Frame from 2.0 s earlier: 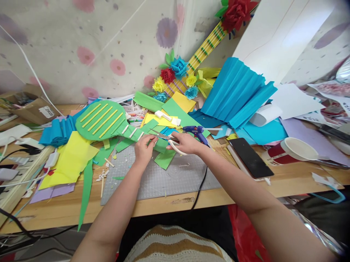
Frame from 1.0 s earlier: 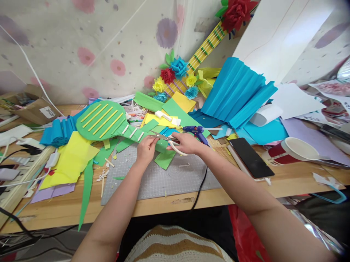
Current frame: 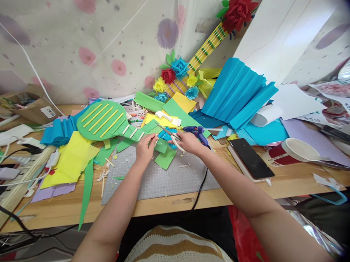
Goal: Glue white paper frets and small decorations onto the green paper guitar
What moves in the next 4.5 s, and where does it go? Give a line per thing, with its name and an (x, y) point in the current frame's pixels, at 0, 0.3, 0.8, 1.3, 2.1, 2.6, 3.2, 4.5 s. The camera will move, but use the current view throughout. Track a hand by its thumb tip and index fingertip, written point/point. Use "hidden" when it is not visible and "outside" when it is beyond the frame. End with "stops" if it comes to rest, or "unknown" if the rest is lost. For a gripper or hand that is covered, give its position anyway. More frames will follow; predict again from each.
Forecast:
green paper guitar: (109, 123) (109, 123) (109, 123) (111, 124) (111, 122) (111, 122) (107, 116) (139, 124)
white-handled scissors: (175, 138) (179, 140) (183, 140) (187, 146) stops
short white paper stick: (155, 137) (151, 136) (153, 133) hidden hidden hidden hidden (55, 28)
left hand: (156, 137)/(158, 136) (150, 134)/(150, 130) (158, 140)/(154, 128) (161, 152)/(165, 143) (161, 153)/(167, 145) (161, 153)/(167, 144) (161, 134)/(167, 123) (72, 38)/(50, 27)
right hand: (169, 141)/(177, 142) (181, 144)/(185, 143) (182, 144)/(186, 143) (183, 144)/(186, 142) (183, 144)/(186, 142) (183, 144)/(185, 142) (183, 144)/(185, 142) (164, 116)/(160, 116)

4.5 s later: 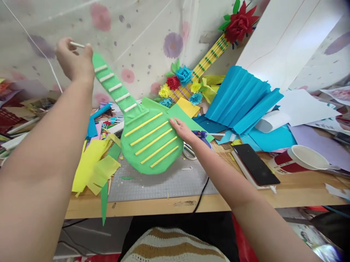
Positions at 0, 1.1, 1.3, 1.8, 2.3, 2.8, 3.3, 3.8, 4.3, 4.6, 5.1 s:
short white paper stick: (78, 45) (113, 138) (114, 140) (122, 148) (130, 156) (138, 164) (133, 165) stops
thin yellow paper scrap: (104, 172) (104, 172) (104, 172) (104, 172) (97, 170) (102, 164) stops
left hand: (91, 53)/(74, 45) (121, 139)/(119, 143) (122, 141)/(118, 147) (122, 165)/(119, 157) (114, 157)/(115, 154) (142, 162)/(144, 161) (116, 161)/(118, 159) (116, 163)/(119, 165) (119, 171)/(118, 170) (114, 177)/(114, 174) (124, 165)/(122, 166)
right hand: (168, 120)/(164, 120) (169, 119)/(168, 124) (172, 119)/(170, 123) (163, 126)/(169, 119) (165, 143)/(165, 138) (171, 143)/(170, 144) stops

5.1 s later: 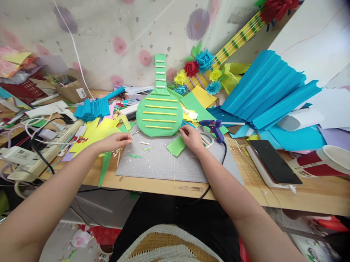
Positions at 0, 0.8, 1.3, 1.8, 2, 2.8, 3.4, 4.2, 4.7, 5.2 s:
white-handled scissors: (205, 138) (205, 138) (205, 138) (196, 134) (201, 133) (178, 139) (178, 140) stops
small white paper stick: (129, 143) (168, 135) (172, 134) (167, 133) (167, 131) (166, 133) stops
left hand: (134, 142)/(131, 144) (169, 132)/(166, 140) (172, 134)/(170, 134) (170, 133)/(168, 132) (167, 132)/(167, 129) (170, 133)/(167, 131) (170, 134)/(167, 134) (169, 134)/(166, 134) (169, 133)/(168, 135) (170, 133)/(167, 136)
right hand: (181, 131)/(179, 131) (170, 135)/(172, 138) (174, 132)/(176, 135) (199, 138)/(202, 134) (201, 137)/(204, 137) (173, 148)/(179, 141) (172, 147)/(179, 141) (171, 146)/(178, 141) (174, 146)/(179, 141) (174, 145)/(180, 142)

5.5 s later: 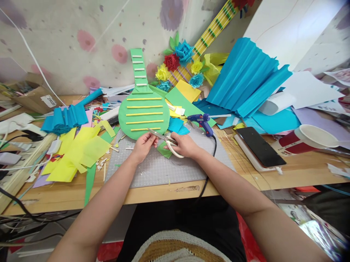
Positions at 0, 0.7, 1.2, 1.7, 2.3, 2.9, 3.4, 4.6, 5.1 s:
green paper guitar: (143, 107) (143, 107) (143, 107) (143, 107) (143, 107) (142, 108) (137, 107) (133, 105) (133, 105)
white-handled scissors: (168, 142) (168, 143) (190, 129) (188, 131) (197, 131) stops
small green paper rectangle: (165, 149) (165, 149) (165, 149) (165, 149) (167, 148) (175, 142) stops
left hand: (158, 136)/(156, 140) (157, 135)/(156, 141) (155, 135)/(154, 136) (150, 129)/(150, 135) (153, 132)/(151, 131) (114, 122)/(118, 128) unknown
right hand: (165, 146)/(172, 143) (164, 149)/(171, 145) (189, 132)/(196, 131) (189, 134)/(191, 128) (172, 142)/(170, 143) (169, 124)/(171, 115) (166, 116)/(165, 113) (172, 121)/(169, 116) (173, 133)/(174, 126)

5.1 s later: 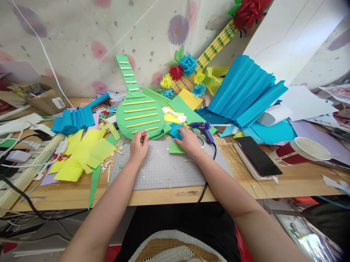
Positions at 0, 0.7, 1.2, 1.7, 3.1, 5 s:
green paper guitar: (138, 110) (138, 110) (138, 110) (138, 110) (141, 110) (168, 74)
left hand: (148, 136)/(147, 133) (105, 123)/(100, 125) (91, 120)/(83, 123) (109, 120)/(106, 128) (128, 126)/(128, 133) (131, 114)/(123, 112)
right hand: (176, 138)/(176, 132) (176, 134)/(174, 134) (176, 134)/(174, 134) (176, 135)/(174, 134) (173, 136)/(173, 136) (180, 106)/(180, 107)

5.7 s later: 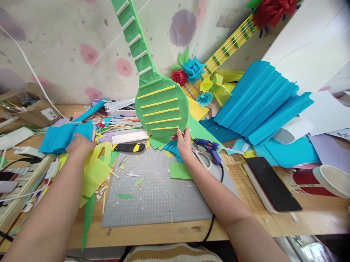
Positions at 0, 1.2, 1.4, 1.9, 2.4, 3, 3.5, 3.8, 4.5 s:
green paper guitar: (159, 95) (159, 93) (159, 95) (155, 102) (158, 102) (160, 104) (154, 97) (148, 101) (149, 105)
narrow pleated blue paper strip: (67, 137) (92, 138) (84, 143) stops
folded yellow paper sheet: (87, 178) (109, 174) (117, 172) (117, 172) (117, 172) (117, 172) (110, 165) (103, 159) (117, 137)
left hand: (99, 137)/(84, 134) (142, 140)/(137, 132) (111, 142)/(110, 141) (79, 161)/(77, 159) (85, 156)/(76, 152) (117, 154)/(111, 154) (115, 157)/(111, 156) (104, 151)/(102, 148) (113, 145)/(113, 140)
right hand: (178, 129)/(179, 130) (177, 128)/(179, 130) (177, 130)/(180, 132) (176, 134)/(179, 136) (178, 134)/(181, 136) (178, 134)/(182, 136) (173, 130)/(175, 131) (169, 127)/(170, 126) (167, 136)/(176, 123)

